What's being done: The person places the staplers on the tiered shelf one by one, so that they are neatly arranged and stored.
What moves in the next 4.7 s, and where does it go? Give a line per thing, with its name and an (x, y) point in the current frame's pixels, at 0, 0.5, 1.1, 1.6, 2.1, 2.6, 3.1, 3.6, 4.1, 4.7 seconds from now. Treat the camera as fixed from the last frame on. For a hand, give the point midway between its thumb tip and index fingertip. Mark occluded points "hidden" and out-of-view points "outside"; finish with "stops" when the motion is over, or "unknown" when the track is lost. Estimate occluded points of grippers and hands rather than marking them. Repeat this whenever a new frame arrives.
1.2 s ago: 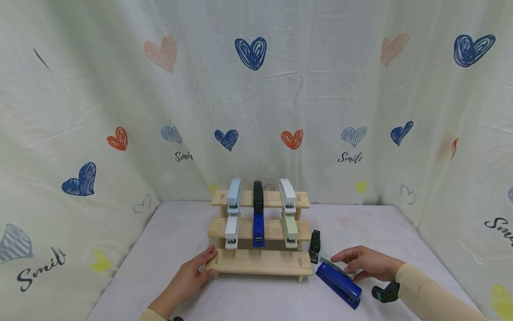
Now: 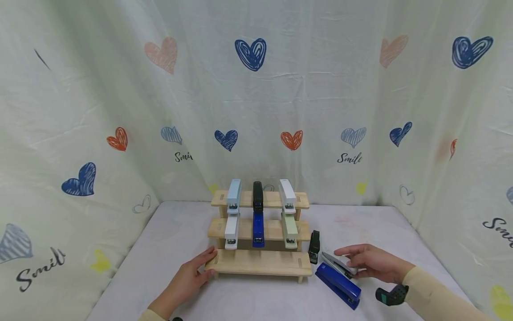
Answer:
light gray stapler: (338, 266) (339, 262) (329, 267) (290, 288) (250, 276) (239, 270) (233, 269) stops
right hand: (341, 263) (342, 257) (330, 262) (292, 282) (249, 271) (235, 267) (228, 266) (226, 264) (242, 270) (334, 262)

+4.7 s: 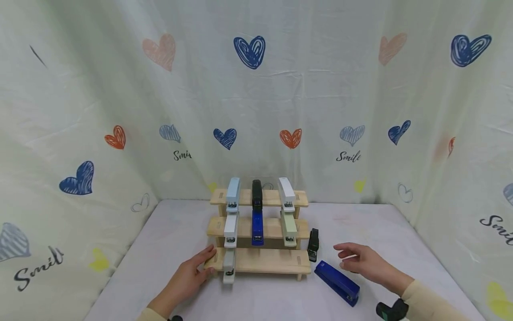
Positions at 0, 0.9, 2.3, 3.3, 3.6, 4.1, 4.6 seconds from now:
right hand: (333, 259) (337, 281) (337, 280) (337, 279) (338, 278) stops

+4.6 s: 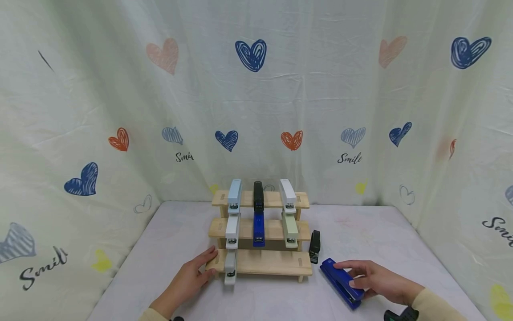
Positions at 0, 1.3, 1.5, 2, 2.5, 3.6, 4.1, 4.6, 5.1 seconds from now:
blue stapler: (342, 284) (274, 289) (269, 281) (266, 271) (261, 270) (257, 267) stops
right hand: (342, 278) (273, 283) (266, 277) (259, 264) (258, 266) (254, 264) (255, 264) (303, 255) (333, 242)

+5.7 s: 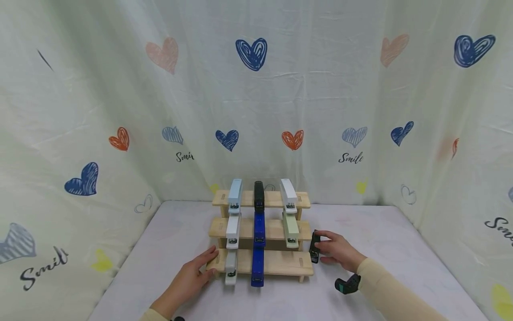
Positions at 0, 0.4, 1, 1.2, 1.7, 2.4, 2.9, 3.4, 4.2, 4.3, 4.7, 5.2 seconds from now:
black stapler: (315, 246) (315, 246) (315, 246) (316, 246) (317, 246) (316, 247) (317, 247) (325, 251) (331, 258) (332, 261) (325, 271) (307, 274)
right hand: (314, 242) (314, 242) (313, 241) (314, 241) (313, 242) (314, 243) (316, 244) (325, 248) (332, 256) (332, 258) (324, 268) (305, 270)

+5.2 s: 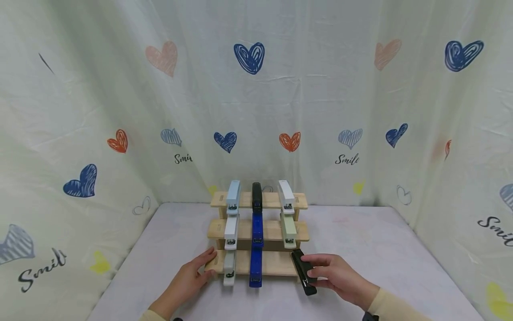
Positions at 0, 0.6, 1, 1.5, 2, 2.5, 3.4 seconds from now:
black stapler: (304, 272) (293, 268) stops
right hand: (303, 270) (290, 264) stops

